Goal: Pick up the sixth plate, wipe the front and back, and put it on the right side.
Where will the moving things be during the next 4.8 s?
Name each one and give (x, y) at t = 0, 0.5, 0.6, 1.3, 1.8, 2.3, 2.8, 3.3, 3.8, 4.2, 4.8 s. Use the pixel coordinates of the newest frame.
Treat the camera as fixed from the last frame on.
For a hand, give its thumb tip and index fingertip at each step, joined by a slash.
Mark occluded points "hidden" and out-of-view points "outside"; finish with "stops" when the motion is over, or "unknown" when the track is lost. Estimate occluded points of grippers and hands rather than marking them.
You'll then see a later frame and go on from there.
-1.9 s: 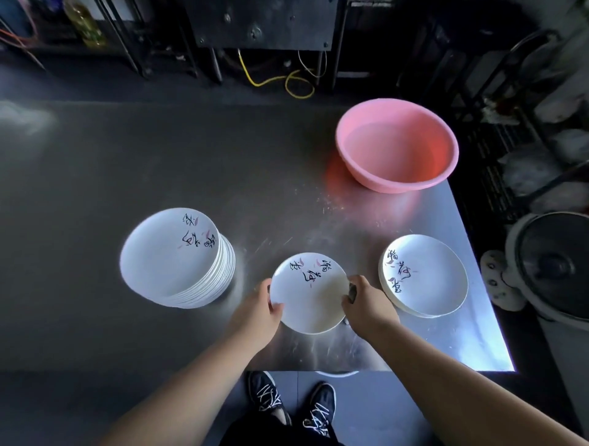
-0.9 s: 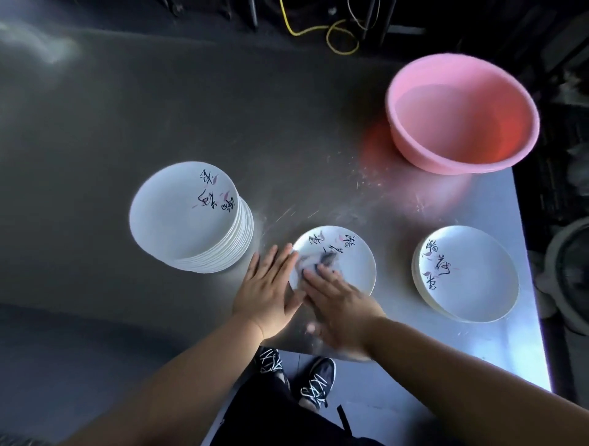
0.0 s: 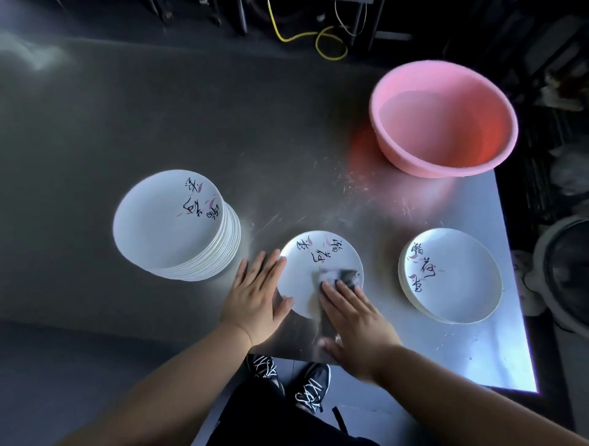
gray wiping cloth: (338, 283) (357, 273) (358, 274) (351, 259) (354, 263) (356, 265) (357, 271) (360, 273) (350, 283) (343, 325) (364, 282)
left hand: (288, 295)/(279, 259) (290, 295)/(280, 260) (290, 294)/(280, 259) (293, 311)/(280, 301) (303, 313)/(285, 304) (288, 309)/(292, 292) (308, 315)/(302, 301) (304, 308)/(303, 296) (313, 312)/(310, 302) (298, 303)/(297, 288) (289, 268)/(277, 261)
right hand: (316, 339)/(326, 298) (332, 315)/(346, 273) (331, 312)/(346, 274) (334, 289)/(342, 252) (333, 296)/(347, 259) (339, 301)/(349, 262) (335, 305)/(350, 268) (341, 310)/(351, 277) (331, 327)/(336, 288) (353, 298)/(349, 294) (370, 275)/(375, 272)

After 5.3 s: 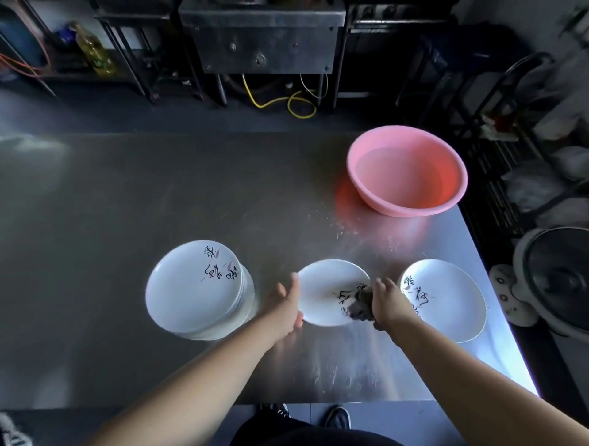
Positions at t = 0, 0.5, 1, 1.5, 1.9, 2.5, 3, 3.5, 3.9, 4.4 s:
white plate with calligraphy: (333, 292) (329, 261) (354, 238) (366, 219) (368, 215) (380, 219) (379, 198) (399, 218) (393, 207) (392, 240)
gray wiping cloth: (362, 304) (395, 255) (346, 236) (378, 203) (391, 202) (417, 167) (437, 173) (447, 171) (443, 166) (431, 184)
left hand: (294, 273)/(292, 293) (297, 263)/(304, 244) (320, 240)/(324, 221) (325, 225)/(325, 201) (326, 222)/(324, 197) (335, 221)/(333, 192) (338, 212)/(332, 178) (350, 200)/(360, 171) (347, 208)/(355, 181) (354, 226)/(356, 196)
right hand: (376, 297)/(371, 301) (402, 247)/(394, 236) (336, 314)/(342, 242) (361, 270)/(369, 202) (371, 272)/(385, 207) (418, 189)/(421, 136) (427, 198)/(447, 142) (452, 209)/(446, 145) (448, 180)/(446, 133) (444, 200)/(413, 163)

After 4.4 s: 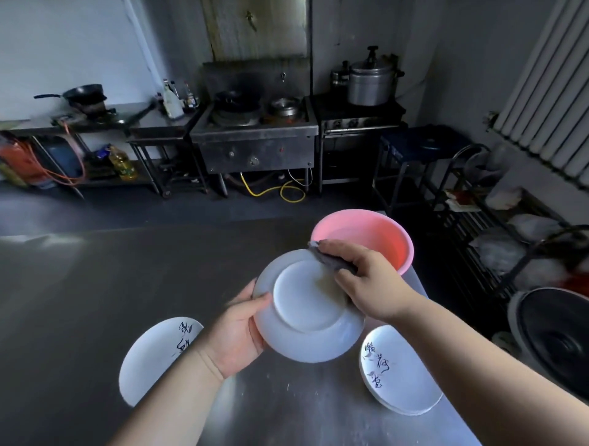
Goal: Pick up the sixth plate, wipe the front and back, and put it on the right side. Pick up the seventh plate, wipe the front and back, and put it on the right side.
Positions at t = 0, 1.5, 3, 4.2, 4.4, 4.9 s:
white plate with calligraphy: (309, 304) (387, 366) (399, 369) (407, 364) stops
white plate with calligraphy: (164, 362) (164, 362) (164, 362) (166, 359) (171, 352) (258, 387)
gray wiping cloth: (332, 259) (449, 390) (423, 351) (210, 354) (218, 355) (304, 397)
left hand: (275, 294)/(283, 271) (379, 344)/(376, 333) (365, 350)/(346, 324) (129, 382)/(126, 375) (137, 374)/(132, 354) (228, 411)/(222, 387)
right hand: (342, 271)/(319, 245) (443, 345)/(447, 383) (407, 345)/(420, 340) (205, 359)/(201, 342) (213, 356)/(209, 334) (300, 396)/(295, 372)

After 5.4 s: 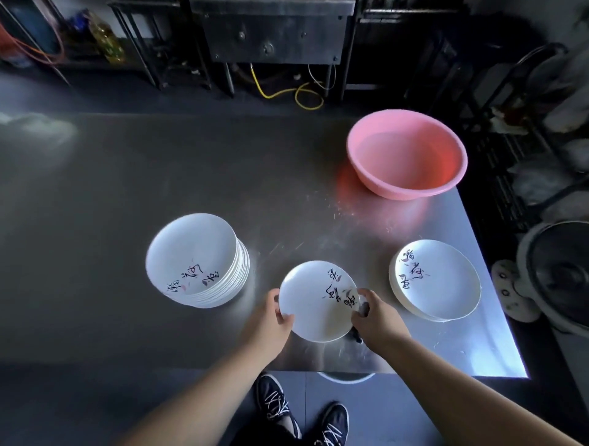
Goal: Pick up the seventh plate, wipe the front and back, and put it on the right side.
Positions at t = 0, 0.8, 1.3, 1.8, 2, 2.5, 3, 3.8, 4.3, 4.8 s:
gray wiping cloth: (361, 319) (311, 275) (312, 281) (326, 283) (327, 309) (348, 284) (341, 270) (352, 300) (350, 298) (349, 284)
left hand: (291, 316)/(283, 296) (292, 320)/(281, 290) (293, 323)/(280, 290) (291, 322)/(281, 290) (290, 321)/(281, 290) (289, 323)/(280, 291) (291, 322)/(280, 289) (303, 334)/(292, 335) (320, 345)/(301, 319) (303, 335)/(300, 318)
right hand: (357, 314)/(355, 292) (290, 315)/(298, 275) (299, 321)/(307, 288) (309, 325)/(318, 284) (321, 366)/(331, 332) (332, 331)/(341, 298) (330, 304)/(335, 269) (324, 331)/(340, 297) (331, 332)/(340, 299) (331, 314)/(340, 283)

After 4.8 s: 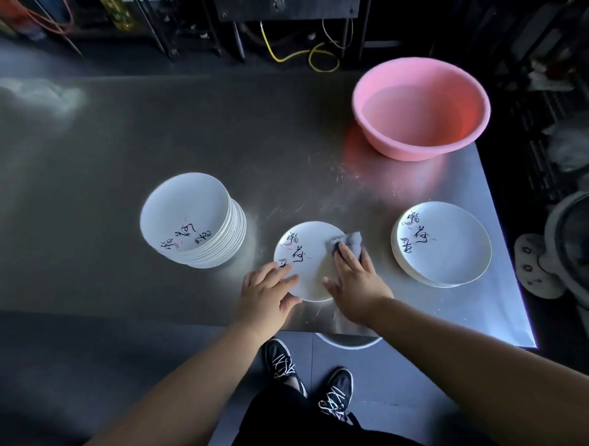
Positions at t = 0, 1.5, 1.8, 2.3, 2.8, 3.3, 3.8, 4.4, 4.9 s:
white plate with calligraphy: (314, 261) (313, 253) (314, 255) (315, 206) (329, 148) (359, 68) (367, 46) (374, 34) (375, 17)
gray wiping cloth: (347, 246) (345, 270) (353, 284) (351, 231) (425, 129) (363, 47) (395, 26) outside outside
left hand: (298, 296)/(295, 281) (305, 287)/(295, 261) (288, 259)/(274, 247) (274, 194)/(277, 215) (295, 146)/(295, 119) (318, 72)/(322, 29) (320, 50)/(318, 3) (328, 31)/outside (322, 17)/outside
right hand: (326, 276)/(338, 246) (335, 257)/(348, 263) (342, 258)/(355, 266) (378, 200)/(348, 238) (411, 122)/(413, 115) (327, 147)/(351, 65) (348, 142)/(377, 38) (403, 29)/outside outside

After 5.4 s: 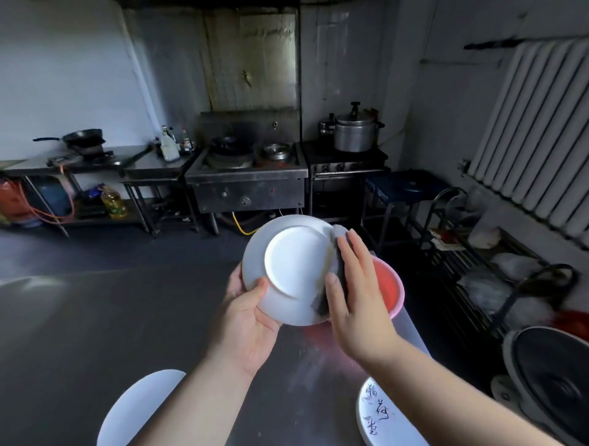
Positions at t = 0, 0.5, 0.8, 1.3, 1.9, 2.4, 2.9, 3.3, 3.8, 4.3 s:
white plate with calligraphy: (294, 270) (307, 284) (300, 276) (310, 288) (304, 272) (353, 299) (409, 327) (433, 370) (435, 385) (416, 414)
gray wiping cloth: (337, 259) (345, 257) (340, 262) (344, 249) (345, 271) (387, 301) (429, 330) (479, 391) (478, 413) (448, 406)
left hand: (271, 280)/(265, 251) (271, 276)/(280, 254) (271, 283)/(274, 258) (267, 273)/(277, 248) (277, 282)/(275, 255) (325, 310)/(320, 282) (382, 339)/(371, 313) (400, 379)/(386, 347) (371, 355)/(396, 376) (370, 410)/(358, 386)
right hand: (333, 273)/(343, 238) (356, 283)/(344, 239) (337, 274)/(349, 237) (363, 267)/(337, 230) (333, 302)/(351, 260) (353, 341)/(374, 297) (407, 366)/(413, 323) (453, 342)/(465, 372) (466, 364)/(463, 409) (449, 405)/(433, 390)

